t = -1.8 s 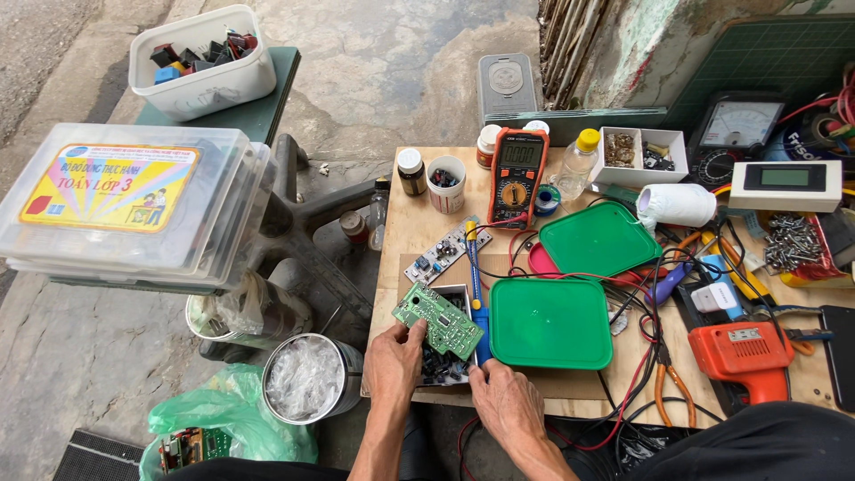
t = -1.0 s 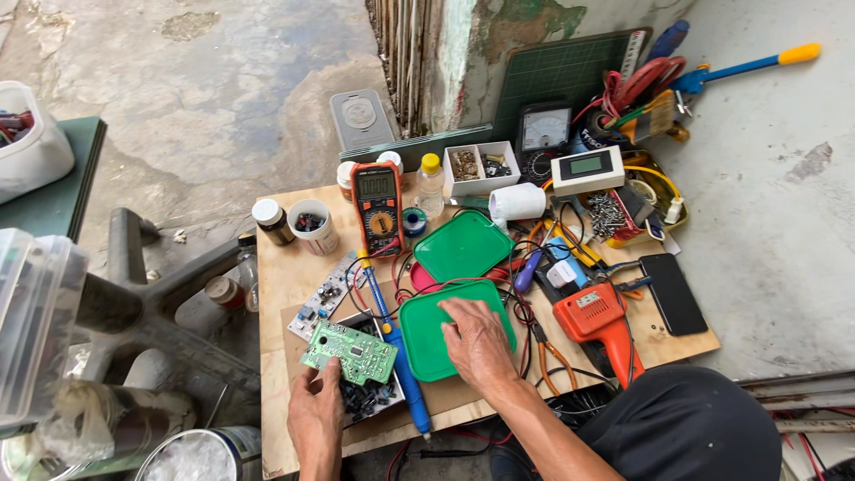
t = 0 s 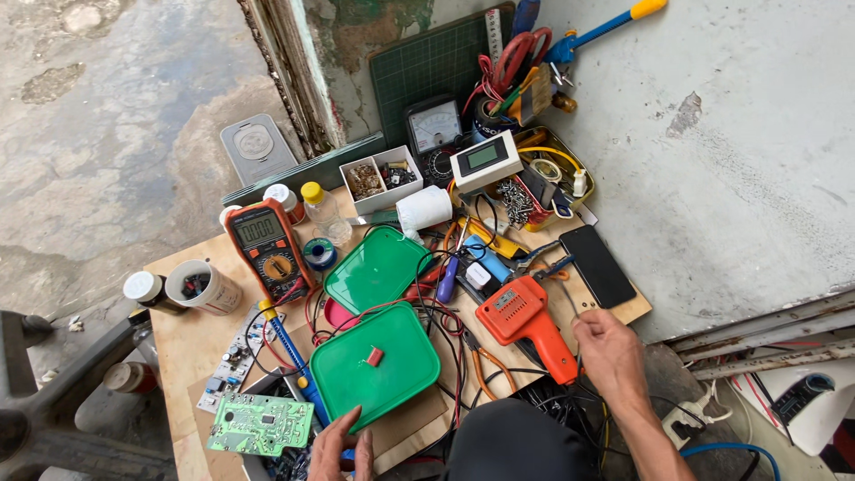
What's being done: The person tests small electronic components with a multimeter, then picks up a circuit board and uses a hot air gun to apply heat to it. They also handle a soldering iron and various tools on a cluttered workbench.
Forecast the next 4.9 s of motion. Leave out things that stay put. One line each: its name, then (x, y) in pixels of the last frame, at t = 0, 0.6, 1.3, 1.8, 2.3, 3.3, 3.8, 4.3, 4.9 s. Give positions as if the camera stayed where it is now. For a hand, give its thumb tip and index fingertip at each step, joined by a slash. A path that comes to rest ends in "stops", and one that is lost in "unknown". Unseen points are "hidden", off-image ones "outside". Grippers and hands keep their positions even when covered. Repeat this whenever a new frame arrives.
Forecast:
orange soldering gun: (516, 311) (516, 311) (519, 312) (561, 305) (553, 295) (517, 253) (455, 277) (461, 248) (476, 234)
blue and yellow desoldering pump: (306, 383) (306, 383) (306, 383) (306, 383) (327, 374) hidden hidden (412, 444) (442, 426)
left hand: (367, 432)/(359, 408) (402, 414)/(396, 386) (491, 381)/(498, 355) (486, 419)/(494, 392) (382, 472)/(358, 469) unknown
right hand: (578, 326)/(573, 328) (488, 371)/(483, 343) (542, 351)/(565, 316) (579, 336)/(597, 301) unknown

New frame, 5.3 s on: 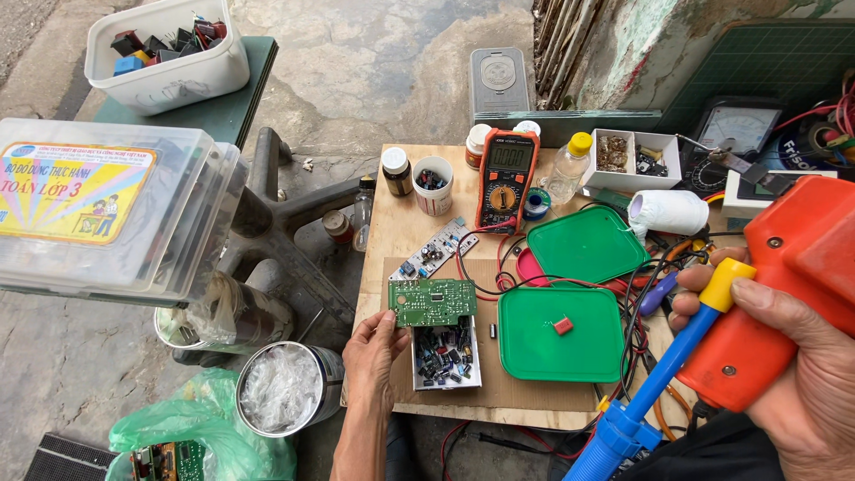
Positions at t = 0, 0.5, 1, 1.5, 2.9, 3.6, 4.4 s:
green circuit board: (433, 302) (443, 313) (446, 322) stops
orange soldering gun: (804, 263) (791, 262) (788, 261) (787, 262) (653, 409) (579, 406) (582, 407)
blue and yellow desoldering pump: (625, 426) (618, 424) (618, 423) (580, 388) (441, 415) (498, 439) (409, 423)
left hand: (392, 313)/(392, 313) (400, 319)/(402, 321) (401, 326)/(406, 322) (453, 327)/(455, 350) (330, 358)/(339, 341) (394, 370)/(403, 365) (336, 347)/(341, 322)
right hand: (745, 288)/(728, 259) (731, 288)/(713, 257) (730, 289)/(711, 260) (698, 279)/(689, 258) (555, 387)/(555, 365) (508, 381)/(517, 363) (500, 418)/(500, 379)

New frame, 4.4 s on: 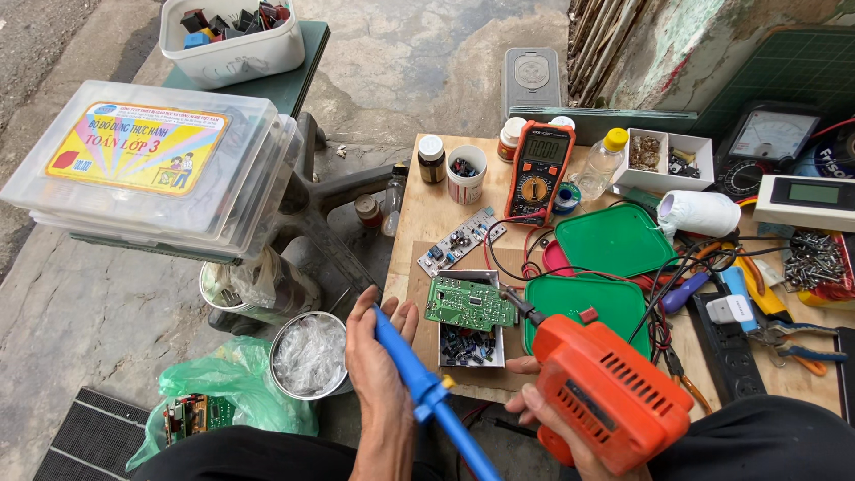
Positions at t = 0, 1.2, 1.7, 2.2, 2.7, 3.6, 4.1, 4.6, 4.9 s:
orange soldering gun: (608, 389) (578, 364) (604, 373) (584, 390) (594, 394) (543, 399) (531, 396) (538, 397) (547, 400)
blue and yellow desoldering pump: (433, 398) (364, 372) (277, 306) (297, 326) (364, 336) (331, 328) stops
left hand: (370, 318)/(375, 296) (403, 360)/(393, 324) (301, 283)/(299, 270) (322, 290)/(314, 291) (391, 306)/(382, 312) (350, 292)/(342, 302) stops
right hand: (527, 394)/(526, 360) (505, 382)/(512, 336) (534, 369)/(534, 355) (527, 386)/(521, 378) (534, 387)/(529, 374) (492, 407)/(500, 408) (483, 403)/(492, 400) (488, 399)/(499, 374) (493, 402)/(498, 378)

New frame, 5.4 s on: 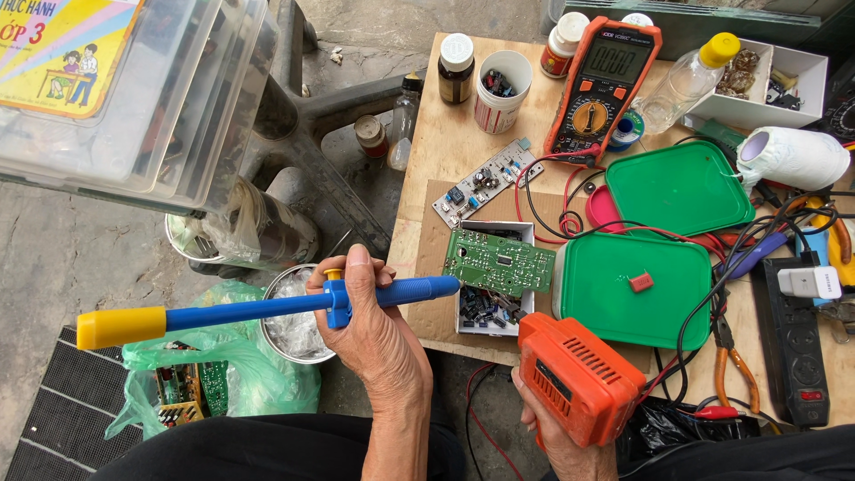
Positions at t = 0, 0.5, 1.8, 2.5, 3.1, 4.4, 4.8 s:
left hand: (353, 255)/(346, 266) (357, 254)/(354, 263) (367, 253)/(365, 264) stops
right hand: (518, 375)/(526, 357) (516, 374)/(524, 371) (516, 377)/(539, 341) (518, 378)/(544, 336) (514, 374)/(535, 341) (511, 371)/(527, 348) (513, 375)/(527, 361)

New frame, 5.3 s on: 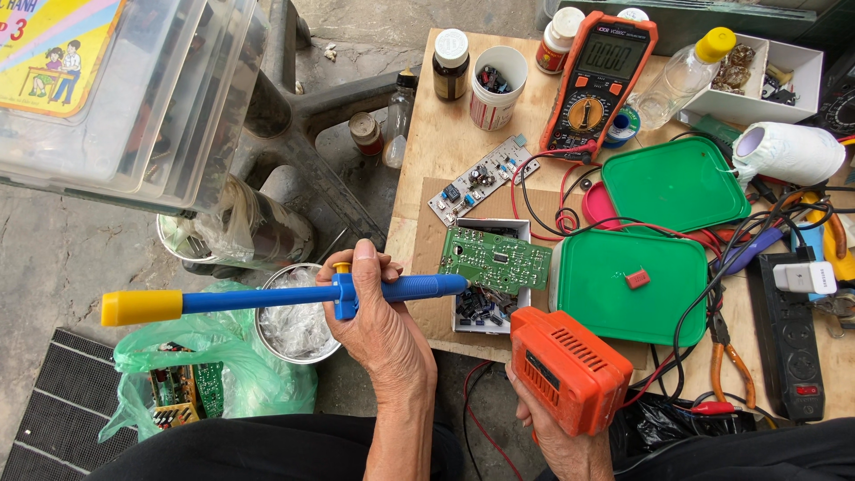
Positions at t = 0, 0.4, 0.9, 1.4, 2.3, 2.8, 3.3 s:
orange soldering gun: (570, 369) (569, 369) (569, 371) (567, 367) (640, 393) (645, 390) (828, 360)
blue and yellow desoldering pump: (342, 293) (345, 291) (346, 288) (352, 281) (334, 314) (339, 316) (518, 396)
left hand: (361, 250)/(357, 260) (363, 248)/(360, 259) (363, 245)/(362, 257) (365, 238)/(368, 262) (294, 275)/(319, 284) (293, 281)/(330, 284) (556, 405)/(525, 360)
right hand: (511, 373)/(524, 346) (511, 373)/(529, 338) (510, 374)/(527, 339) (511, 373)/(523, 354) (561, 379)/(586, 333) (566, 377)/(567, 368) (698, 338)/(739, 303)

